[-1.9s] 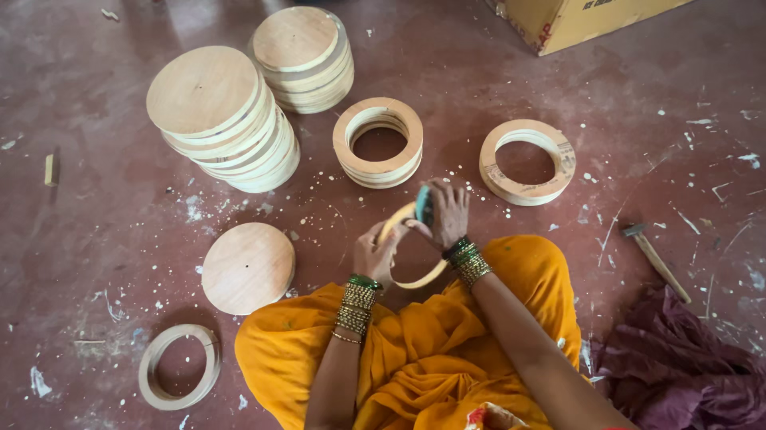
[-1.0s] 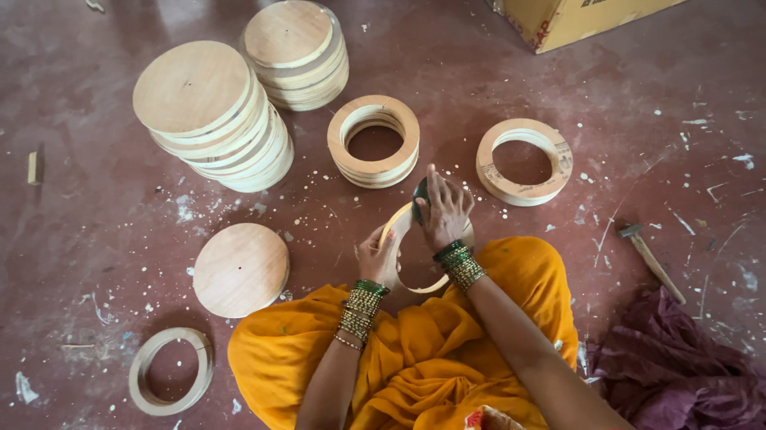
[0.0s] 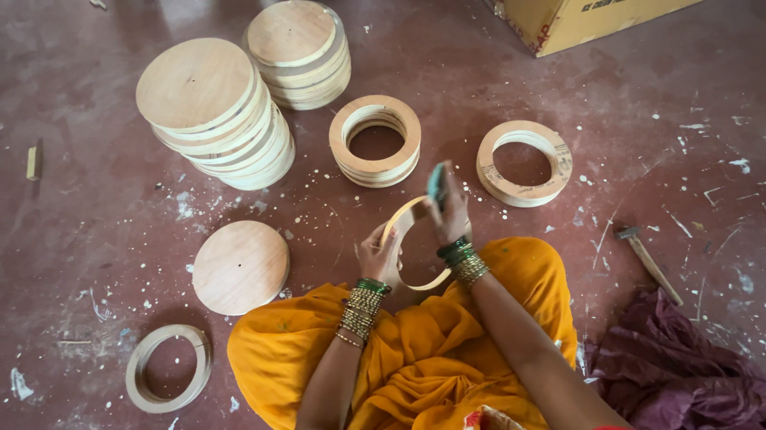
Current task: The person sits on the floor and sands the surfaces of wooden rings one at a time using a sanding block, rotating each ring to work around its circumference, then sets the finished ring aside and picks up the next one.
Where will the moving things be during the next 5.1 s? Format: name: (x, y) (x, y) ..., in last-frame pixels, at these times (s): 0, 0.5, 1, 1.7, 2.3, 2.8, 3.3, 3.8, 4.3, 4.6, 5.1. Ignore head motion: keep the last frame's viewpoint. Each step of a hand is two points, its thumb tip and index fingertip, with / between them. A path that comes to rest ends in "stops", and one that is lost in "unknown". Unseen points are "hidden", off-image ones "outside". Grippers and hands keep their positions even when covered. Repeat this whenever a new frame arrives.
plain wooden ring: (418, 242) (403, 230) (409, 237) (409, 232) (412, 220) (399, 236) (401, 235) (405, 234) (396, 228) (403, 226) (402, 234)
green sanding pad: (437, 186) (408, 214) (428, 198) (408, 215) (453, 194) (419, 201) (417, 201) (435, 205) (391, 227) (438, 202) (412, 203)
left hand: (395, 231)/(396, 223) (372, 221)/(374, 215) (395, 230)/(390, 220) (385, 225)/(384, 218) (392, 226)/(387, 210) (385, 225)/(370, 218) (392, 226)/(376, 215) (393, 227)/(381, 217) (390, 234)/(374, 215) (396, 231)/(385, 215) (393, 239)/(379, 216)
right hand: (423, 196)/(450, 161) (395, 224)/(406, 188) (419, 199)/(432, 173) (402, 222)/(410, 191) (458, 175)/(447, 194) (411, 208)/(416, 184) (406, 211)/(417, 182) (430, 189)/(436, 209) (383, 243)/(386, 212) (436, 181)/(434, 196) (404, 207)/(410, 192)

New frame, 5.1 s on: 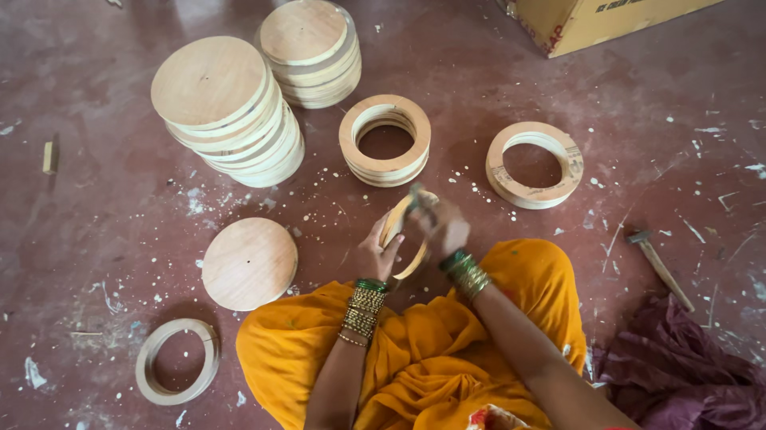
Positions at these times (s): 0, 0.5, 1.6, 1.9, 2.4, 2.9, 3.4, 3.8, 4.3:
plain wooden ring: (409, 234) (412, 226) (411, 222) (409, 211) (413, 216) (381, 199) (396, 205) (518, 149) (580, 156)
green sanding pad: (420, 203) (415, 215) (429, 201) (434, 193) (448, 189) (465, 185) (462, 189) (579, 180) (623, 200)
left hand: (400, 238)/(387, 215) (411, 237)/(395, 211) (403, 239)/(397, 214) (417, 240)/(392, 201) (396, 243)/(394, 214) (351, 227)/(345, 216) (357, 227)/(355, 214) (370, 223)/(364, 207) (371, 235)/(369, 219)
right hand: (412, 207)/(419, 192) (406, 223)/(412, 193) (420, 211)/(426, 195) (435, 197)/(438, 187) (439, 191)/(448, 188) (453, 184)/(450, 179) (450, 202)/(453, 179) (561, 176)/(568, 170) (611, 183)/(614, 182)

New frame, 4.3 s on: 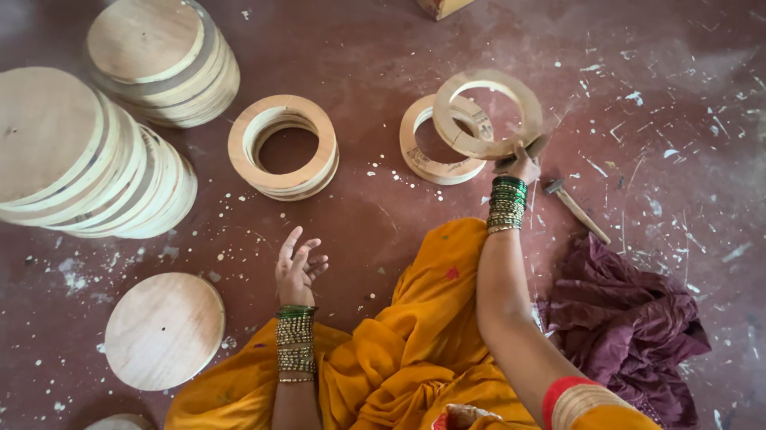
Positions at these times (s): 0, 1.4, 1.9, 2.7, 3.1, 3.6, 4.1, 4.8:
plain wooden ring: (487, 113) (466, 128) (459, 132) (478, 121) (374, 173) (345, 254) (333, 251) (332, 252)
green sanding pad: (533, 148) (522, 152) (521, 154) (525, 156) (435, 140) (382, 206) (390, 214) (390, 214)
wooden ring with printed markings: (445, 135) (445, 135) (445, 135) (445, 135) (445, 135) (445, 135) (446, 137) (435, 149)
short stack of wooden rings: (444, 142) (444, 142) (444, 142) (444, 142) (444, 142) (444, 142) (445, 142) (433, 155)
left hand: (304, 248)/(297, 230) (311, 249)/(310, 233) (312, 249)/(310, 233) (317, 248)/(315, 231) (311, 243)/(309, 229) (290, 243)/(315, 246) (292, 246)/(306, 244) (290, 244)/(305, 243)
right hand: (519, 135)/(522, 132) (512, 138)/(517, 131) (511, 139)/(508, 137) (512, 143)/(517, 138) (426, 150)/(427, 146) (373, 222)/(364, 192) (429, 172)/(434, 158) (415, 199)/(411, 164)

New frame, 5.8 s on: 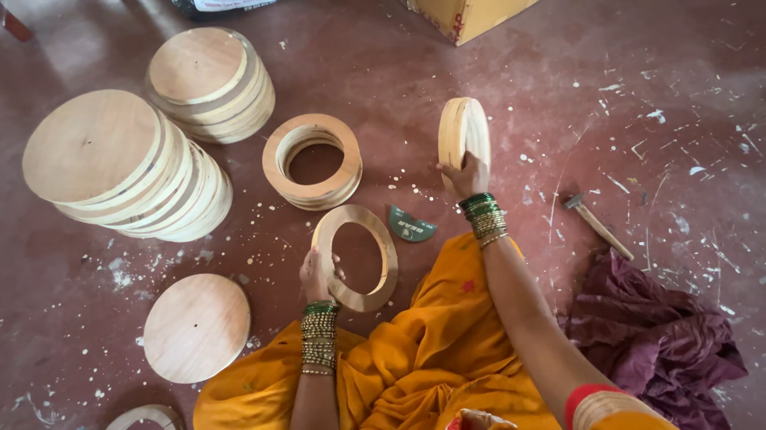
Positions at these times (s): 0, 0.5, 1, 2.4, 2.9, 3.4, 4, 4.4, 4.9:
wooden ring with printed markings: (475, 143) (476, 161) (476, 159) (482, 111) (491, 102) (477, 148) (476, 161) (503, 153) (491, 149)
short stack of wooden rings: (461, 146) (474, 164) stops
right hand: (436, 166)/(452, 163) (436, 189)/(450, 174) (467, 166)/(480, 156) (453, 162)/(456, 149) (459, 156)/(463, 140) (480, 187)/(475, 176) (445, 194)/(449, 168) (472, 164)/(482, 155) (443, 155)/(461, 146)

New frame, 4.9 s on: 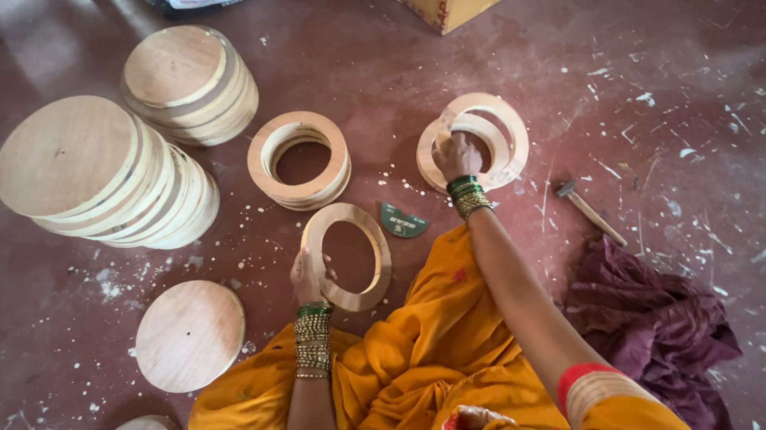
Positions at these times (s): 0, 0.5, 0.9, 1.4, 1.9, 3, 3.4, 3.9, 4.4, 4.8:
wooden ring with printed markings: (481, 139) (466, 155) (467, 156) (492, 133) (474, 139) (472, 147) (471, 146) (471, 138) (465, 144) (466, 144)
short stack of wooden rings: (462, 153) (464, 159) (466, 160) (484, 137) (470, 145) (468, 152) stops
left hand: (305, 249)/(319, 249) (312, 255)/(326, 254) (314, 254)/(330, 253) (316, 247)/(331, 249) (315, 247)/(330, 248) (315, 249)/(331, 250) (316, 249)/(331, 249) (316, 249)/(332, 249) stops
right hand: (433, 147)/(451, 137) (415, 162)/(435, 151) (422, 167)/(438, 156) (456, 154)/(465, 149) (444, 162)/(453, 154) (439, 174)/(449, 165) (436, 177)/(447, 161) (447, 177)/(451, 158) (467, 174)/(462, 168) (466, 178)/(462, 167)

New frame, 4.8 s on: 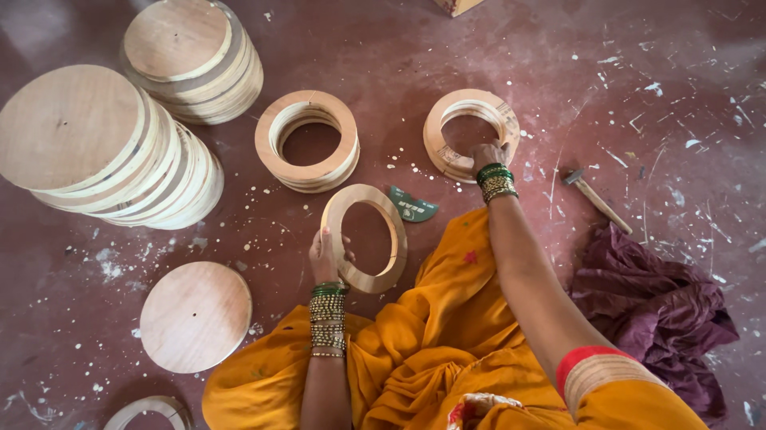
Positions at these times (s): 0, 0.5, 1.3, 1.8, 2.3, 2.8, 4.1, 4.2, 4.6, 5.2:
plain wooden ring: (364, 238) (363, 238) (360, 240) (357, 242) (356, 245) (355, 243) (333, 208) (333, 198) (327, 181) (375, 182)
left hand: (325, 229)/(338, 230) (322, 229)/(336, 229) (320, 230)/(334, 230) (314, 233)/(328, 235) (313, 238)/(326, 237) (314, 237)/(326, 235) (264, 241)/(292, 225) (278, 236)/(295, 221) (323, 229)/(320, 217) (344, 229)/(341, 212)
right hand: (471, 165)/(467, 154) (442, 178)/(448, 144) (441, 165)/(442, 156) (463, 159)/(461, 153) (488, 159)/(480, 154) (487, 162)/(483, 156) (376, 187)/(368, 181) (378, 182)/(371, 175) (382, 198)/(384, 162) (423, 213)/(409, 204)

